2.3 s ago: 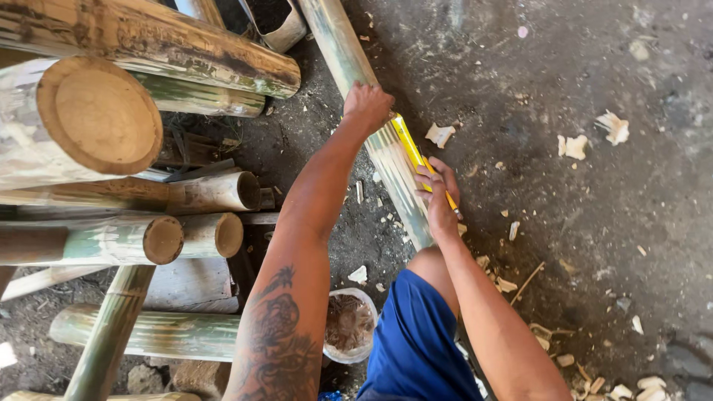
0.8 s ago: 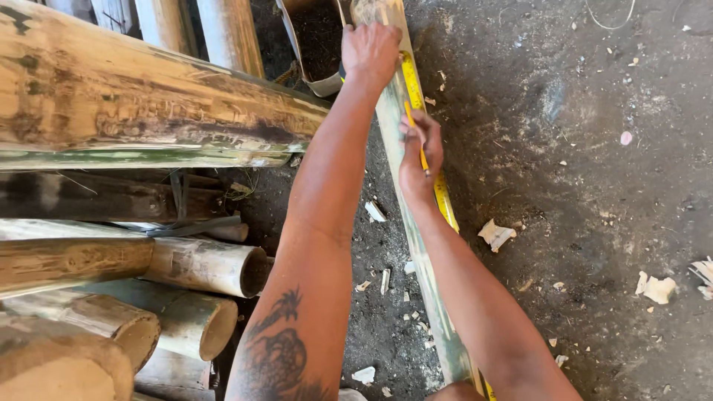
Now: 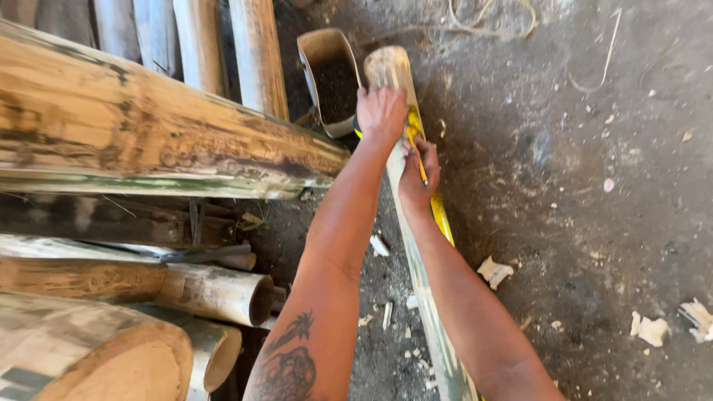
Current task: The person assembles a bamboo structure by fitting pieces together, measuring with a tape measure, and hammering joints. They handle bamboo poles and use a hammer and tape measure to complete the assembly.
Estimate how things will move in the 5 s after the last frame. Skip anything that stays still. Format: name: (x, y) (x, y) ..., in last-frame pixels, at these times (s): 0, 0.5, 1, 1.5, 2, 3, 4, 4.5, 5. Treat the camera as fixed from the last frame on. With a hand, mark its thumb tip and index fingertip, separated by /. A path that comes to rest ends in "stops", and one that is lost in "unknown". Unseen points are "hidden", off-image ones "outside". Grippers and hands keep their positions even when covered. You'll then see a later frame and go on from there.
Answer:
black and yellow tape measure: (365, 127) (365, 124) (391, 173) (496, 391) outside outside outside outside outside
yellow pencil: (419, 162) (412, 163) (510, 352) outside outside outside outside outside outside
left hand: (397, 100)/(398, 103) (398, 104)/(398, 105) (433, 168)/(430, 164) outside/(514, 396) outside outside outside outside outside
right hand: (413, 148)/(412, 140) (404, 148)/(399, 142) (506, 343)/(515, 325) outside outside outside outside outside outside

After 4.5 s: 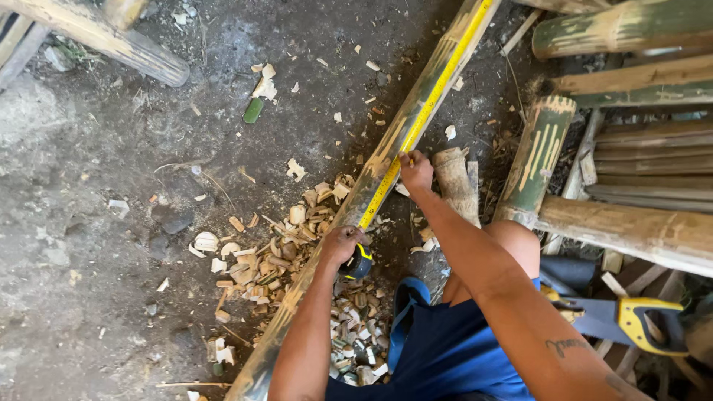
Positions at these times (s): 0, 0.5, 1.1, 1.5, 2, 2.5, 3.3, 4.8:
black and yellow tape measure: (356, 262) (324, 287) (273, 385) (292, 367) (311, 335) (338, 319) (341, 292) (303, 330)
yellow pencil: (409, 159) (380, 198) (307, 310) (335, 272) (351, 265) (385, 247) (387, 216) (317, 283)
left hand: (362, 230)/(364, 239) (325, 260)/(315, 259) (257, 363)/(245, 367) (281, 349)/(266, 350) (308, 306)/(303, 301) (347, 293)/(340, 290) (345, 266)/(336, 259) (286, 313)/(274, 311)
right hand: (402, 152)/(407, 157) (373, 189)/(376, 173) (296, 319)/(288, 321) (320, 285)/(319, 283) (330, 271)/(331, 275) (355, 250)/(355, 257) (359, 219)/(359, 227) (303, 295)/(305, 291)

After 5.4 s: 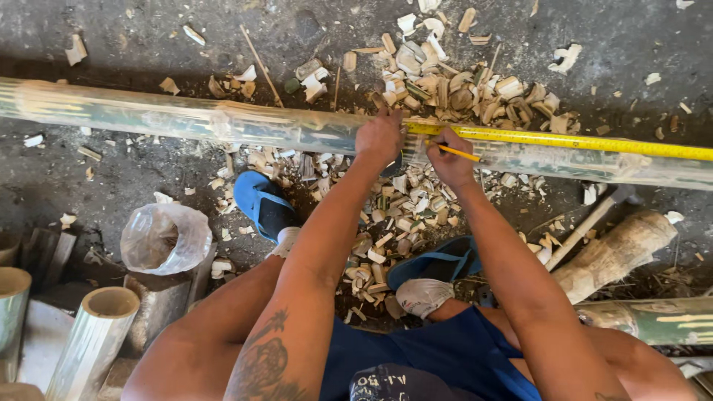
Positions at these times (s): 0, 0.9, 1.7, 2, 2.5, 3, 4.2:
black and yellow tape measure: (390, 162) (367, 205) (335, 211) (341, 205) (334, 203) (357, 170) (383, 160)
yellow pencil: (457, 153) (573, 181) (487, 179) (470, 173) (476, 163) (528, 151) (542, 140)
left hand: (406, 130)/(396, 115) (407, 201)/(400, 187) (372, 211)/(367, 202) (375, 208)/(369, 188) (370, 209)/(357, 189) (384, 157)/(376, 136) (408, 138)/(384, 116)
right hand: (432, 144)/(437, 144) (570, 163)/(555, 159) (490, 161)/(477, 160) (471, 158)/(458, 158) (467, 153)/(461, 157) (483, 147)/(486, 145) (520, 141)/(524, 137)

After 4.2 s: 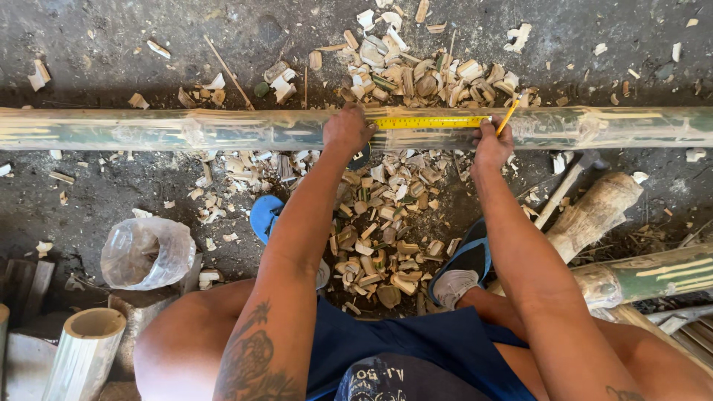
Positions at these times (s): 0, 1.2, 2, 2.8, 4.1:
yellow pencil: (506, 118) (507, 121) (524, 125) (524, 121) (534, 106)
left hand: (378, 128)/(353, 110) (377, 131)/(354, 116) (388, 129)/(366, 119) stops
right hand: (486, 122)/(489, 117) (486, 122)/(490, 117) (505, 123)/(502, 119) (504, 122)/(501, 118) (501, 118)/(515, 118)

